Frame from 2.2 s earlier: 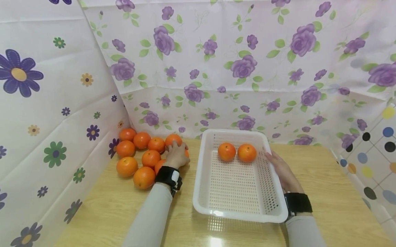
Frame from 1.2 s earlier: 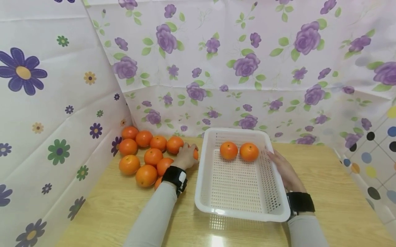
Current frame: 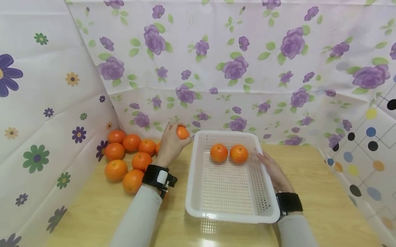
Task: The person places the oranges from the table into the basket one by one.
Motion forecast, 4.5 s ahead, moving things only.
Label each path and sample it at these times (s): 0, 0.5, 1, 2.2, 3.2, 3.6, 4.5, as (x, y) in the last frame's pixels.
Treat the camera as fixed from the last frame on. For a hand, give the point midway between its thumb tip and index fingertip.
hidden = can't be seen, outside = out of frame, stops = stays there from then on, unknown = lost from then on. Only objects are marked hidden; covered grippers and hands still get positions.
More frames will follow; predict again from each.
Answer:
orange: (181, 134) (190, 130) (215, 135) (242, 159) (244, 169) stops
left hand: (187, 132) (194, 126) (219, 133) (247, 160) (248, 169) (248, 171) (249, 165)

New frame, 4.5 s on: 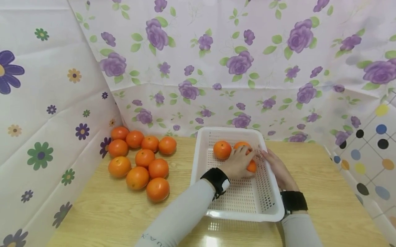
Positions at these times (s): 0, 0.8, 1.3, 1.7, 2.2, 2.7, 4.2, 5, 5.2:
orange: (167, 146) (167, 146) (167, 146) (167, 146) (167, 146) (167, 146) (168, 147) (175, 150) (177, 149)
left hand: (253, 163) (247, 140) (243, 133) (230, 121) (203, 109) (180, 114) (170, 134) (180, 143) (184, 147)

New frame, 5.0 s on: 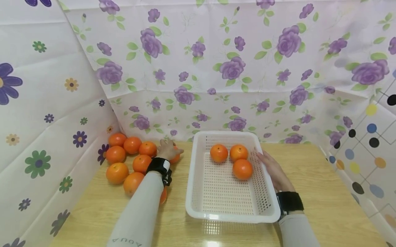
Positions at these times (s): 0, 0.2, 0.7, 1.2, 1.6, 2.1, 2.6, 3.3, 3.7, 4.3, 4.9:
orange: (172, 154) (174, 153) (175, 152) (175, 152) (175, 150) (176, 141) (178, 132) (196, 130) (203, 132) (218, 139) (225, 154)
left hand: (177, 147) (181, 151) (181, 153) (182, 154) (181, 151) (181, 138) (184, 128) (201, 124) (207, 125) (223, 133) (231, 151)

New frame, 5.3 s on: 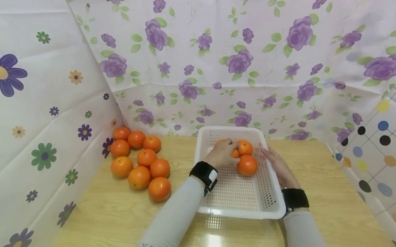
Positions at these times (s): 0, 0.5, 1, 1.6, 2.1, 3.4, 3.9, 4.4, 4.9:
orange: (230, 156) (228, 161) (228, 164) (228, 164) hidden (227, 164) stops
left hand: (236, 155) (234, 162) (233, 164) (235, 163) (241, 157) (236, 135) (229, 127) (210, 130) (188, 134)

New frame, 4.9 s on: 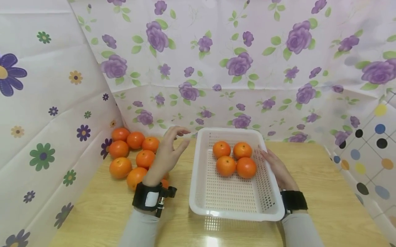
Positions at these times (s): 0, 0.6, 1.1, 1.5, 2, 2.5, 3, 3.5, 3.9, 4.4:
orange: (158, 189) (158, 189) (158, 189) (158, 189) (159, 190) (169, 191) (176, 190) (176, 190) (174, 177) (179, 156)
left hand: (188, 135) (167, 143) (163, 167) unknown

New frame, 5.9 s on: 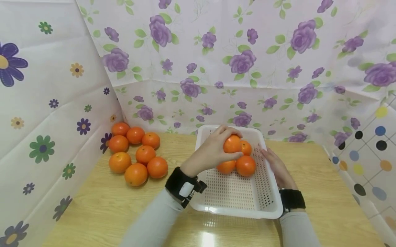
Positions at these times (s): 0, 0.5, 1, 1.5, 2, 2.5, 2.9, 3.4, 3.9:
orange: (231, 145) (250, 161) (251, 177) (252, 184) stops
left hand: (239, 145) (255, 160) (258, 179) (257, 186) (255, 187) (255, 188) (259, 182) (262, 168) (256, 150)

